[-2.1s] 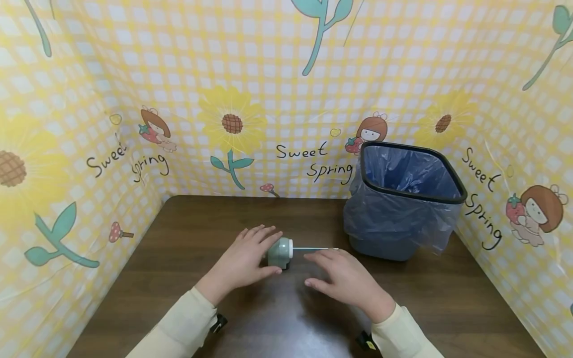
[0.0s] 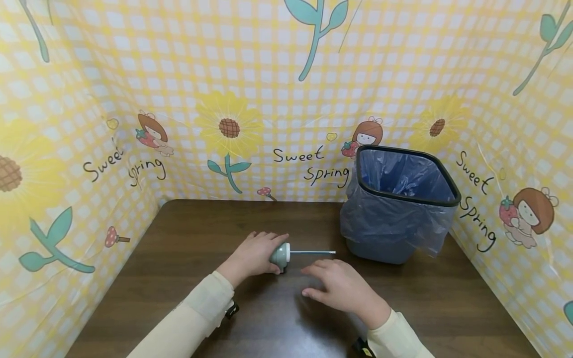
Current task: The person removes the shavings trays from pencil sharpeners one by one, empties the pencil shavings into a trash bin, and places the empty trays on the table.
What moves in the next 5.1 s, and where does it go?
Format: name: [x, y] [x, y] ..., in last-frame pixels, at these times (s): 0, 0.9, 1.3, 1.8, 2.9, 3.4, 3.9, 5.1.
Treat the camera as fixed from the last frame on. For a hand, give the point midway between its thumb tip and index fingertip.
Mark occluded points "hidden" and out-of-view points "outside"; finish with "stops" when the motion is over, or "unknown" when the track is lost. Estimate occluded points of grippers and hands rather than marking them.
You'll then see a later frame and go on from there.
right hand: [293, 280] [292, 286] [291, 288] [291, 288] [292, 280] [293, 275] [294, 272] [292, 266]

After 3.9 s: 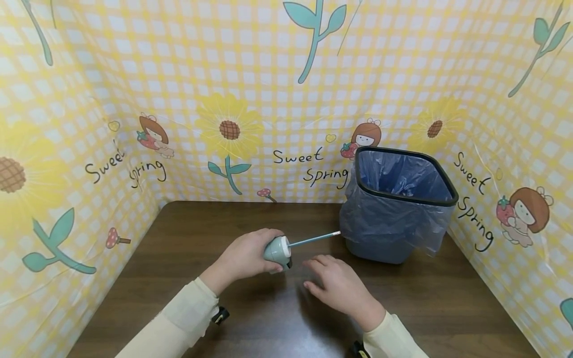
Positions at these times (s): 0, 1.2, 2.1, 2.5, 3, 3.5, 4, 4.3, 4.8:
green pencil sharpener with pencil inserted: [278, 252] [282, 256] [288, 262] stops
clear plastic shavings tray: [287, 264] [292, 270] [297, 275] stops
left hand: [274, 251] [280, 255] [285, 261] stops
right hand: [294, 272] [292, 266] [286, 263] stops

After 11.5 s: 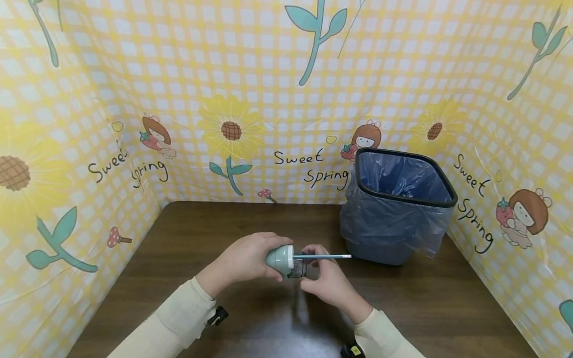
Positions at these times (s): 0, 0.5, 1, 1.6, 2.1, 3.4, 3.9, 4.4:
green pencil sharpener with pencil inserted: [279, 260] [279, 258] [277, 257] [276, 255] [274, 252] [269, 250] [271, 253] [272, 254]
left hand: [279, 260] [278, 258] [277, 257] [275, 256] [273, 251] [267, 249] [268, 252] [270, 254]

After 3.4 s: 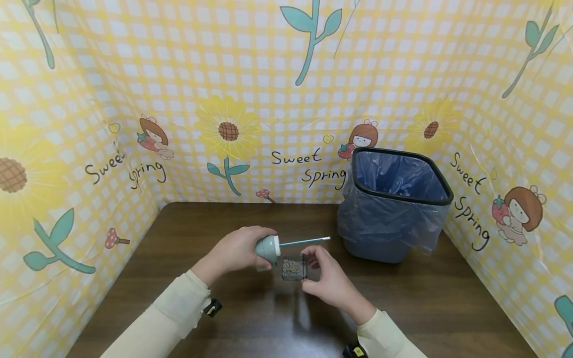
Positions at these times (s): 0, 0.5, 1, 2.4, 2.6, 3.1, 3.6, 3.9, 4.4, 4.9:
green pencil sharpener with pencil inserted: [267, 250] [269, 252] [270, 254] [268, 260] [267, 260] [268, 261] stops
left hand: [265, 249] [266, 251] [268, 254] [265, 259] [264, 258] [264, 259] [263, 261] stops

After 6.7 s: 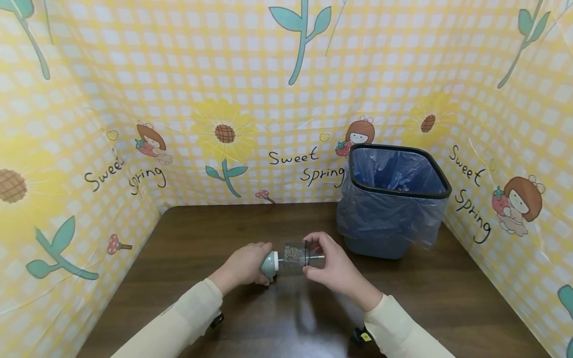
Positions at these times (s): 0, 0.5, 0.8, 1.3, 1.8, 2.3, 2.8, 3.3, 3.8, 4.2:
clear plastic shavings tray: [295, 255] [298, 251] [301, 250] [304, 243] [307, 239] [310, 236] [311, 231] [312, 228] [313, 221] [313, 219]
right hand: [295, 254] [298, 250] [300, 248] [304, 243] [307, 239] [310, 236] [312, 232] [312, 227] [313, 220] [313, 218]

